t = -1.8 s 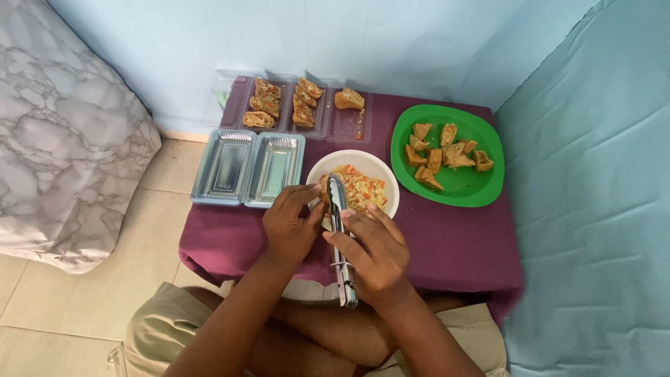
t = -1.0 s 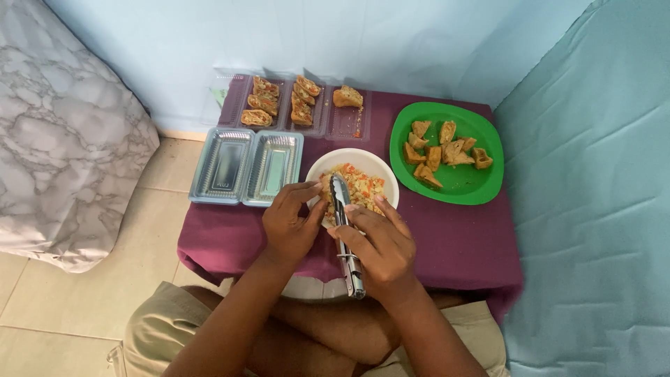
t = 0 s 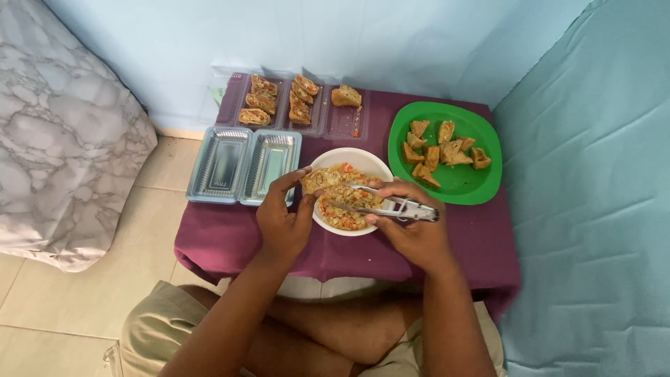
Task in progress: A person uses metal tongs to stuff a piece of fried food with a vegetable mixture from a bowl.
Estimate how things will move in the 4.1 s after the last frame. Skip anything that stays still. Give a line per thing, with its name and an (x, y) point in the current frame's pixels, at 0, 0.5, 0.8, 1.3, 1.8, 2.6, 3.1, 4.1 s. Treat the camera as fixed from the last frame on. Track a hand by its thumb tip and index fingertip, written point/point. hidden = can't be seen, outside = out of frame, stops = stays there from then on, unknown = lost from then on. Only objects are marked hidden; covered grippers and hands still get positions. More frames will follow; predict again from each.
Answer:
metal tongs: (387, 207) (409, 191) (426, 186) (422, 188) (383, 224) (342, 241) stops
left hand: (316, 189)/(300, 174) (317, 189)/(299, 173) (323, 191)/(307, 174) (327, 193)/(310, 177) (321, 192)/(312, 180) (321, 194)/(323, 182) stops
right hand: (363, 215)/(377, 197) (386, 196)/(404, 189) (417, 191)/(439, 184) (410, 197)/(434, 182) (354, 217)/(376, 216) (331, 237)/(330, 234) (324, 232)/(327, 228) (328, 235)/(323, 233)

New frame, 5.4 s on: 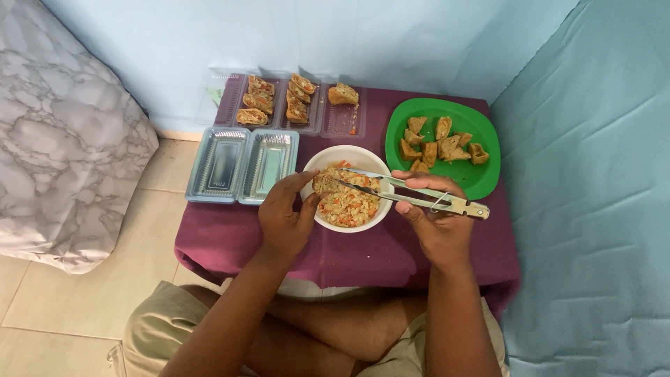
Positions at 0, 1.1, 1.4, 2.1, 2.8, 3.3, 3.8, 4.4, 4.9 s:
metal tongs: (414, 194) (428, 192) (415, 205) (400, 205) (349, 235) (348, 229) (349, 238) (377, 214) (421, 199)
left hand: (318, 191)/(313, 173) (320, 191)/(307, 177) (317, 191)/(304, 182) (322, 195)/(313, 188) (321, 194)/(319, 188) (322, 194)/(318, 185) (320, 193)/(316, 185) (321, 193)/(314, 182) (318, 192)/(305, 179)
right hand: (395, 200)/(409, 187) (400, 197)/(422, 186) (383, 203)/(408, 197) (379, 201)/(401, 203) (339, 231)/(338, 227) (337, 227)/(339, 223) (333, 236)/(334, 232) (356, 216)/(369, 208) (393, 202)/(417, 194)

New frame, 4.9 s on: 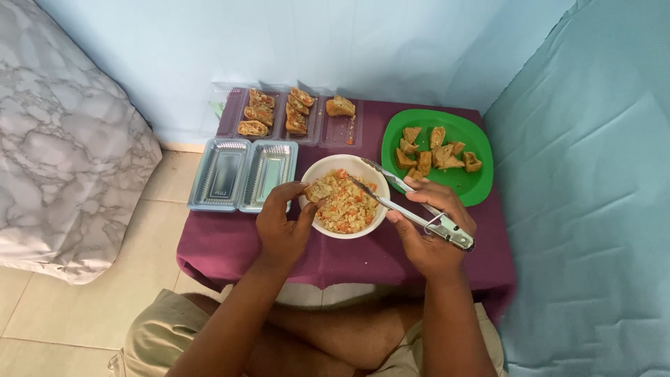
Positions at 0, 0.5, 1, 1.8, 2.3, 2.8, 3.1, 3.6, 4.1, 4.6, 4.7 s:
metal tongs: (414, 205) (405, 209) (397, 212) (364, 205) (399, 194) (409, 194) (402, 197) (406, 195) (392, 219) (342, 245) (341, 236)
left hand: (316, 200)/(303, 187) (319, 199)/(299, 186) (319, 198)/(299, 186) (314, 195)/(296, 185) (315, 197)/(298, 186) (326, 202)/(309, 190) (325, 204)/(310, 191) (326, 205)/(312, 189) (316, 200)/(304, 189) (318, 201)/(315, 192) (320, 202)/(317, 192)
right hand: (386, 208)/(409, 201) (376, 215)/(396, 202) (370, 218)/(386, 206) (349, 215)/(357, 201) (382, 197)/(398, 191) (403, 200)/(418, 191) (395, 202)/(410, 190) (397, 202)/(414, 189) (365, 221)/(390, 218) (334, 243)/(330, 236) (330, 237)/(329, 232)

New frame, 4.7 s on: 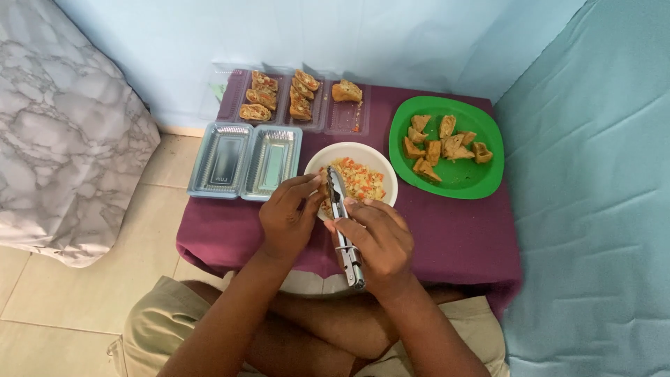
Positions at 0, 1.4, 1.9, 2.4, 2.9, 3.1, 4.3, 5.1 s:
metal tongs: (344, 227) (343, 234) (337, 232) (340, 230) (344, 234) (339, 227) (402, 200) (421, 209)
fried tofu piece: (323, 186) (322, 187) (322, 186) (322, 188) (323, 188) (323, 190) (322, 185) (329, 203)
left hand: (323, 190)/(320, 180) (321, 190)/(315, 182) (322, 190)/(317, 182) (324, 191)/(318, 183) (322, 191)/(317, 183) (323, 191)/(318, 182) (323, 194)/(305, 177) (329, 218)/(310, 200)
right hand: (333, 228)/(332, 223) (338, 233)/(329, 224) (325, 230)/(325, 227) (337, 227)/(328, 223) (338, 230)/(328, 227) (336, 225)/(328, 223) (382, 209)/(395, 192) (397, 218)/(415, 198)

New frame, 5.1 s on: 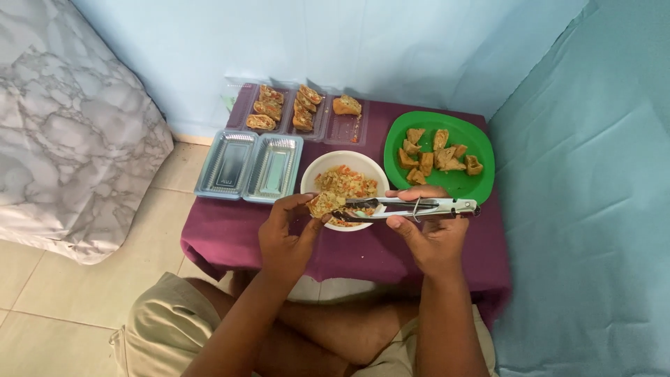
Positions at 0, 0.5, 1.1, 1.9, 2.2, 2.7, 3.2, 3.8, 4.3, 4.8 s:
metal tongs: (408, 208) (423, 220) (402, 224) (421, 208) (409, 190) (365, 191) (395, 187) (367, 193) (369, 198) (385, 186)
fried tofu piece: (326, 203) (329, 214) (310, 221) (315, 187) (320, 177) (312, 174) (307, 177) (309, 176) (305, 175) (303, 175)
left hand: (325, 217)/(309, 200) (328, 228)/(312, 209) (314, 234)/(293, 216) (316, 197)/(300, 183) (318, 186)/(304, 170) (311, 182)/(297, 165) (309, 188)/(292, 170) (309, 189)/(295, 168) (307, 187)/(289, 168) (307, 184)/(291, 169)
right hand: (387, 216)/(404, 199) (401, 231)/(421, 210) (385, 232)/(403, 213) (404, 213)/(424, 198) (387, 198)/(407, 181) (345, 197)/(356, 186) (375, 206)/(390, 178) (349, 205)/(358, 184) (353, 215)/(362, 187) (363, 189)/(379, 180)

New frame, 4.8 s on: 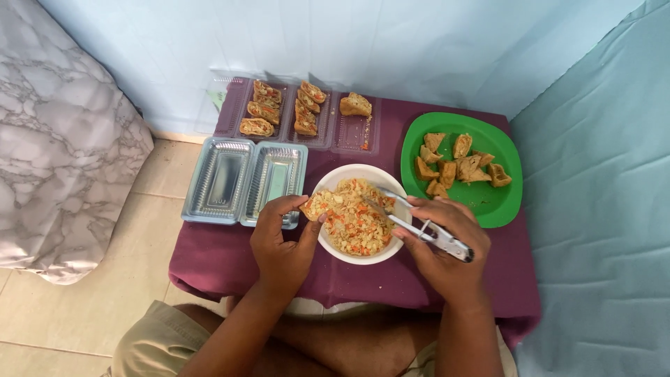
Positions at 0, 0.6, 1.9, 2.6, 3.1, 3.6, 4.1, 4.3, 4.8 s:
metal tongs: (419, 225) (416, 215) (432, 223) (441, 230) (439, 236) (436, 224) (422, 224) (412, 231) (421, 226)
right hand: (392, 226)/(412, 217) (392, 229)/(413, 202) (402, 227)/(426, 217) (415, 230)/(438, 229) (428, 239)/(442, 226) (411, 227)/(435, 222) (396, 231)/(413, 221) (388, 244)/(402, 229) (394, 228)/(413, 219)

